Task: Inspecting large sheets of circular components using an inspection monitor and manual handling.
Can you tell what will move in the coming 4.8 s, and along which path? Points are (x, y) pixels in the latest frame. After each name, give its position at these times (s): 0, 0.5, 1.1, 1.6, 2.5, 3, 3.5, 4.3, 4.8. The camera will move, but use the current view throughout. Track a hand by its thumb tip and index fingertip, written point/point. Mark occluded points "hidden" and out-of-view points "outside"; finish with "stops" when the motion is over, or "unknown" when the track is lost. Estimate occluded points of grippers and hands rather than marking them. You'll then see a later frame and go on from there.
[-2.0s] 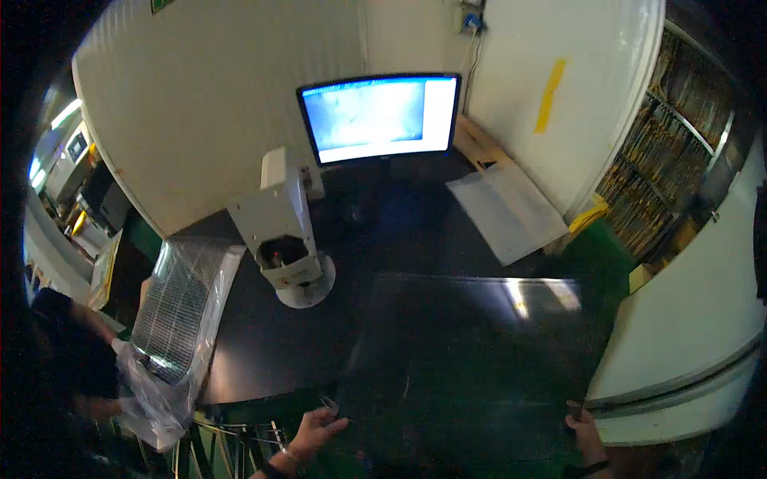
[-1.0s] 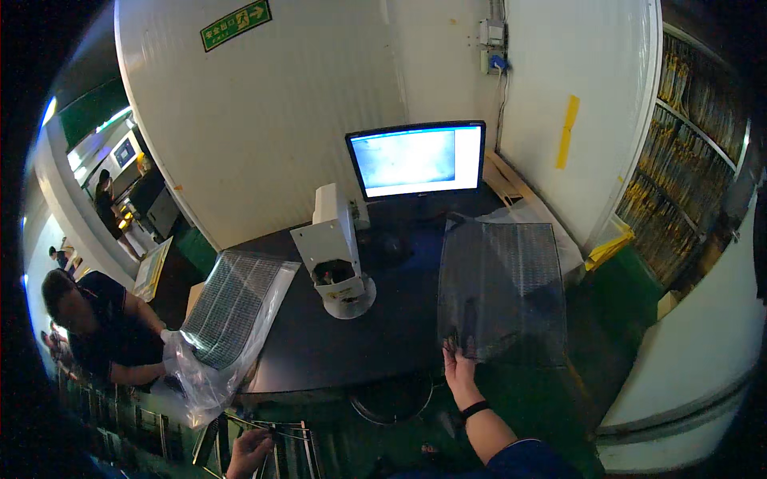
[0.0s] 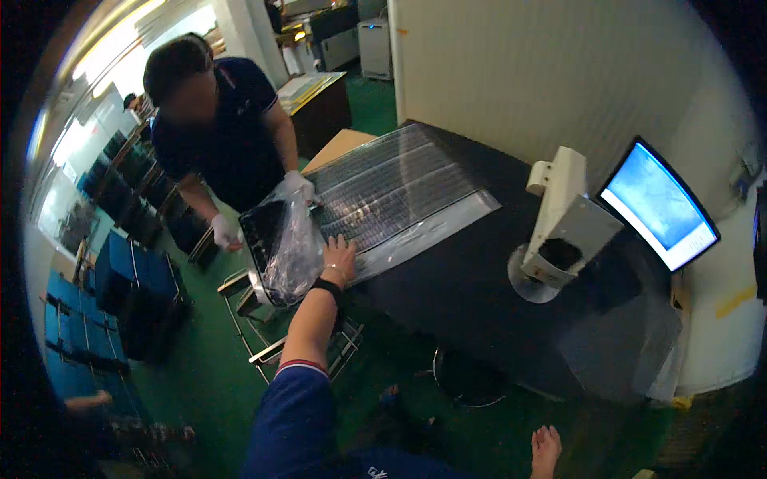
dark patterned film sheet: (378, 192) (374, 186) (394, 349) (362, 416) (429, 364) (488, 365) (495, 344) (476, 341) (479, 343)
left hand: (349, 259)/(352, 239) (347, 209)/(346, 209) (234, 363)/(235, 359) (243, 423)/(248, 420) (324, 394)/(332, 367) (338, 378)/(333, 361) (320, 380)/(306, 363) (313, 372)/(303, 359) (322, 372)/(309, 357)
right hand: (549, 430)/(550, 426) (524, 420)/(528, 413) (532, 361)/(494, 357) (478, 393)/(458, 396) (476, 444)/(478, 433) (484, 449)/(481, 445) (501, 419)/(516, 405) (504, 404)/(513, 399) (505, 402)/(514, 399)

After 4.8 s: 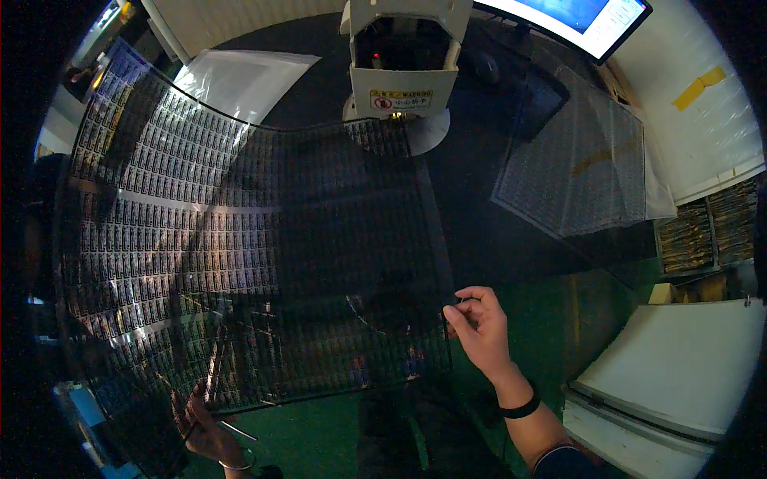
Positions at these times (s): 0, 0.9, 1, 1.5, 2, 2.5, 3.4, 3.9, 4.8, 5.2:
dark patterned film sheet: (261, 251) (262, 253) (262, 253) (261, 255) (256, 265) (439, 313) (515, 284) (504, 270) (512, 268) (515, 268)
left hand: (192, 402)/(173, 391) (189, 405)/(171, 392) (188, 406)/(172, 393) (191, 403)/(173, 391) (190, 410)/(169, 395) (260, 434)/(252, 421) (369, 345)/(368, 298) unknown
right hand: (449, 309)/(459, 296) (451, 309)/(461, 294) (451, 309)/(461, 294) (452, 309)/(462, 294) (459, 334)/(466, 308) (568, 395)/(569, 377) (613, 381)/(617, 359) (616, 370)/(618, 351) (619, 366)/(621, 343) (615, 370)/(619, 344)

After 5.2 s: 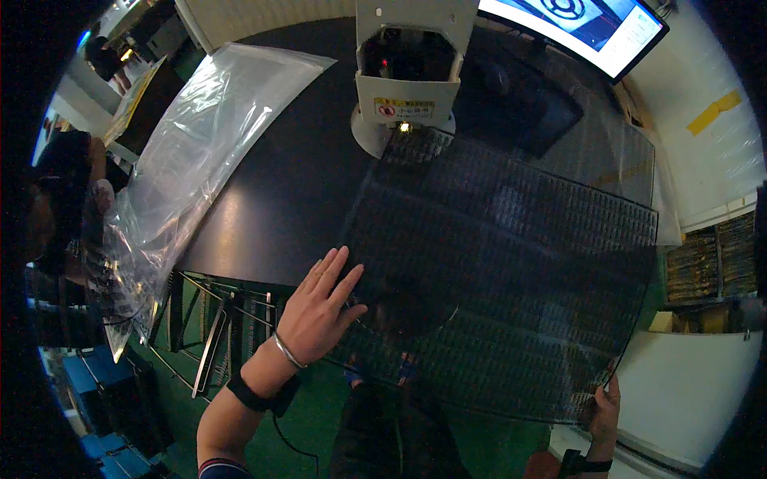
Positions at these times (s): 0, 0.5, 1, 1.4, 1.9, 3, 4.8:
dark patterned film sheet: (501, 275) (499, 314) (460, 412) (245, 333) (268, 330) (245, 281) (247, 271)
left hand: (361, 309)/(359, 267) (348, 321)/(334, 255) (287, 412)/(297, 395) (150, 387)/(139, 362) (201, 399)/(180, 378) (173, 394)/(148, 384) (175, 381)/(151, 380)
right hand: (596, 389)/(605, 363) (620, 386)/(620, 370) (624, 352)/(620, 339) (673, 280)/(686, 238) (437, 386)/(454, 355) (420, 361)/(417, 356) (420, 339)/(433, 330)

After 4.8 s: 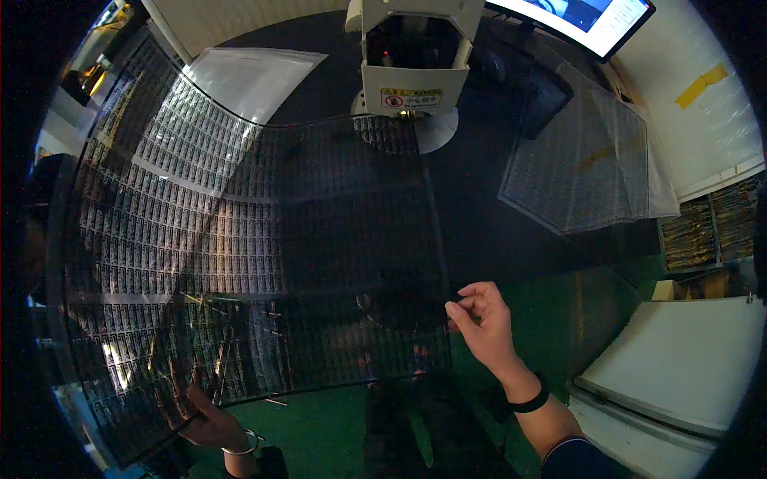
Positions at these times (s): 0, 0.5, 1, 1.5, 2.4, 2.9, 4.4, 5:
dark patterned film sheet: (264, 249) (262, 252) (262, 252) (278, 301) (514, 287) (506, 262) (502, 245) (503, 241)
left hand: (187, 388)/(160, 390) (189, 394)/(168, 394) (193, 396)/(171, 387) (197, 422)/(163, 413) (356, 356)/(355, 313) (365, 327)/(364, 286) (366, 306)/(366, 262) (367, 300)/(367, 255)
right hand: (452, 306)/(464, 295) (453, 307)/(464, 295) (453, 308)/(464, 296) (438, 383)/(437, 357) (617, 371)/(619, 352) (617, 352)/(621, 334) (619, 337)/(622, 317) (620, 331)/(624, 311)

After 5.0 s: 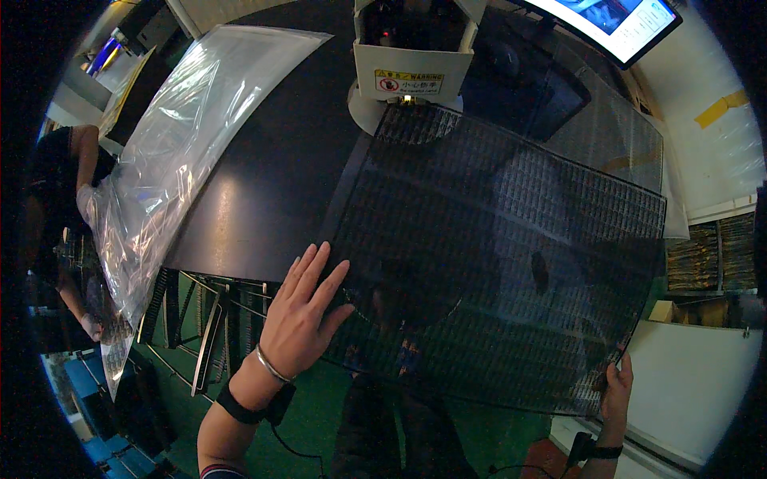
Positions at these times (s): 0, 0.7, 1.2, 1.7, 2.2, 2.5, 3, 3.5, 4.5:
dark patterned film sheet: (497, 257) (497, 255) (490, 345) (196, 377) hidden hidden hidden (637, 200) (626, 202)
left hand: (343, 308)/(345, 262) (343, 304)/(346, 257) (309, 308)/(304, 292) unknown
right hand: (612, 363)/(619, 341) (611, 361)/(619, 338) (594, 393)/(596, 373) (632, 332)/(628, 330) (616, 411)/(613, 298) outside/(633, 416) (653, 371)/(641, 317) (629, 363)/(627, 352) (597, 251)/(600, 253)

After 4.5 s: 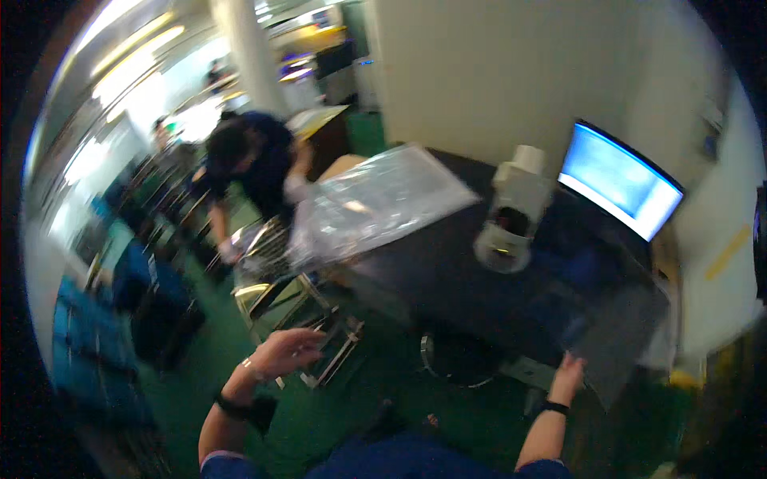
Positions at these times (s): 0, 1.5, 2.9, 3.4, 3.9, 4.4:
dark patterned film sheet: (593, 329) (591, 306) stops
large clear plastic bag: (378, 204) (378, 204) (378, 222) stops
left hand: (317, 358)/(319, 340) (247, 292)/(253, 297) (321, 231)/(327, 236) (332, 235)/(334, 230) (338, 233)/(343, 231) (341, 242)/(343, 242)
right hand: (569, 355)/(574, 360) (407, 283)/(412, 280) (457, 318)/(465, 311) (465, 331)/(473, 327) (467, 329)/(474, 323) (472, 334)/(479, 327)

